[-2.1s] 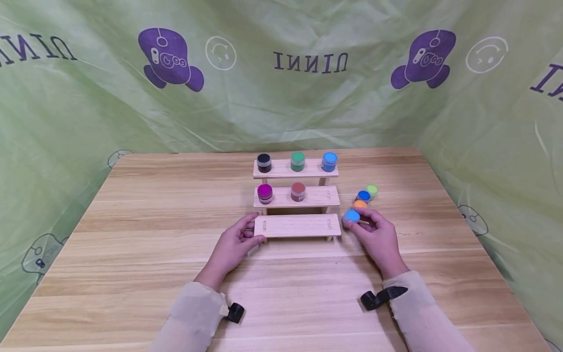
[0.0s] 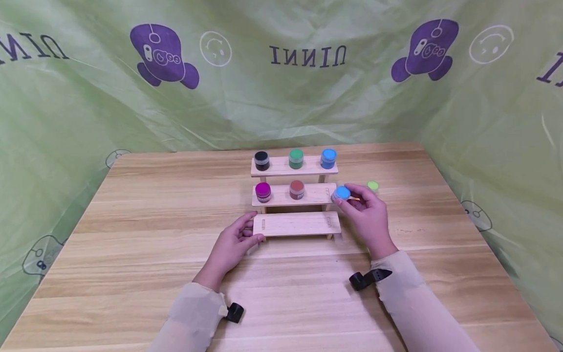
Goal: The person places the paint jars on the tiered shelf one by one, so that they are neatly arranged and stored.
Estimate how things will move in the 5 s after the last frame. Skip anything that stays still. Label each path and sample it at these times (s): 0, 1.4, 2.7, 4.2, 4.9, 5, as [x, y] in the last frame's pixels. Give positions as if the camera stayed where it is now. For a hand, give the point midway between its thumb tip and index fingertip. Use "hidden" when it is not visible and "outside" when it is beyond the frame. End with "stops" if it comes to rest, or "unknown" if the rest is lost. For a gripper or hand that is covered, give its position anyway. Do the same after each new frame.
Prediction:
light blue paint jar: [341, 196] [332, 190] stops
right hand: [341, 193] [332, 186] [332, 190] [352, 192] [358, 193] [358, 193]

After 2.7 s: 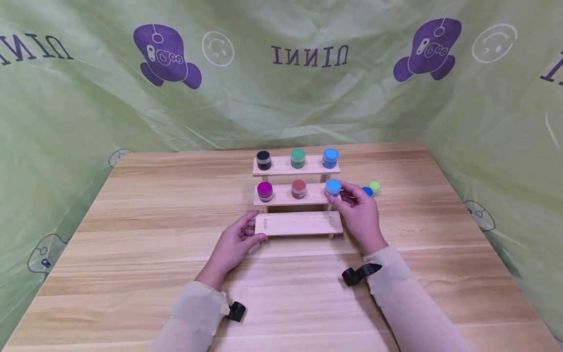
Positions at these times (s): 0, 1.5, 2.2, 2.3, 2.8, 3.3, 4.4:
right hand: [334, 190] [354, 191] [360, 192] [360, 193] [360, 194] [356, 200] [354, 202]

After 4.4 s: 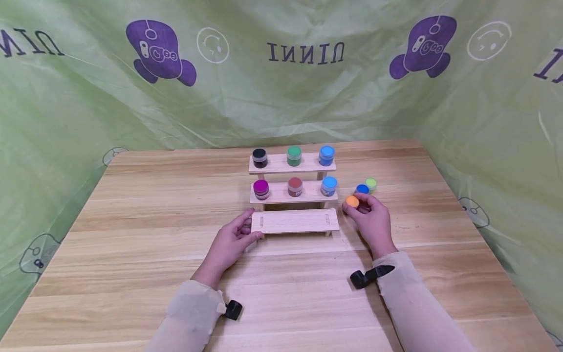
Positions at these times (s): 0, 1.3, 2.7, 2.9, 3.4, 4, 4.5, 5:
orange paint jar: [350, 204] [343, 208] [302, 216] [296, 217] [284, 217] [274, 218] [267, 218] [263, 219]
right hand: [350, 200] [341, 205] [298, 216] [292, 218] [281, 217] [271, 219] [263, 218] [260, 219]

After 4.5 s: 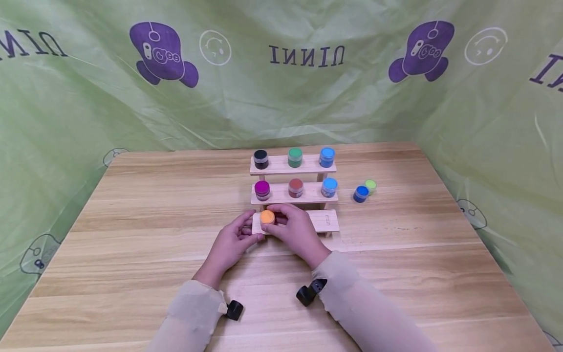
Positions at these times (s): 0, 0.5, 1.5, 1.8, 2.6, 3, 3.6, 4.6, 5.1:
right hand: [264, 219] [261, 220] [269, 221] [273, 221] [279, 218] [292, 208] [311, 201] [353, 181] [358, 180]

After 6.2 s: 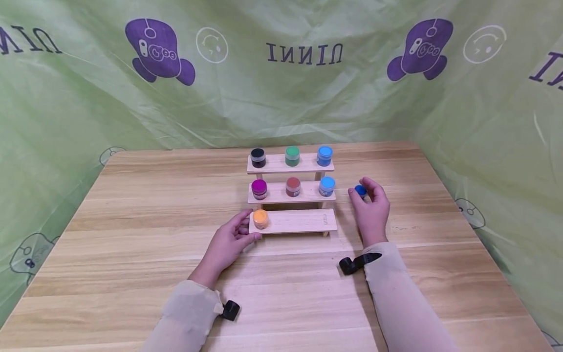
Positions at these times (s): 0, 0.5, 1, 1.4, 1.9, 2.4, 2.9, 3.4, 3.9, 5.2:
dark blue paint jar: [360, 192] [359, 191] [358, 192] [357, 193] [356, 193] [354, 193] [354, 194] [354, 194] [352, 198] [343, 210]
right hand: [359, 182] [359, 184] [360, 183] [359, 185] [358, 187] [356, 189] [356, 191] [356, 191] [353, 195] [344, 209]

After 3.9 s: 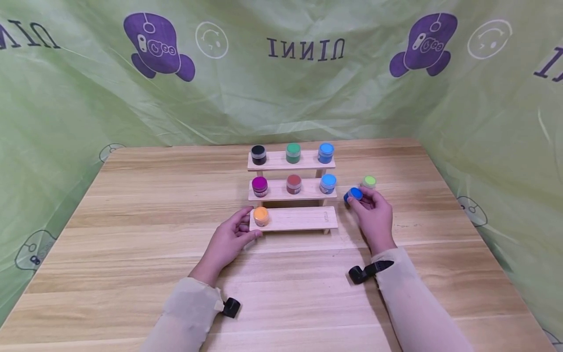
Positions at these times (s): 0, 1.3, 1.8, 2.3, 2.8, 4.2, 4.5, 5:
dark blue paint jar: [354, 197] [344, 208] [337, 211] [329, 214] [320, 218] [296, 214] stops
right hand: [355, 192] [345, 207] [337, 211] [328, 213] [318, 219] [294, 214] stops

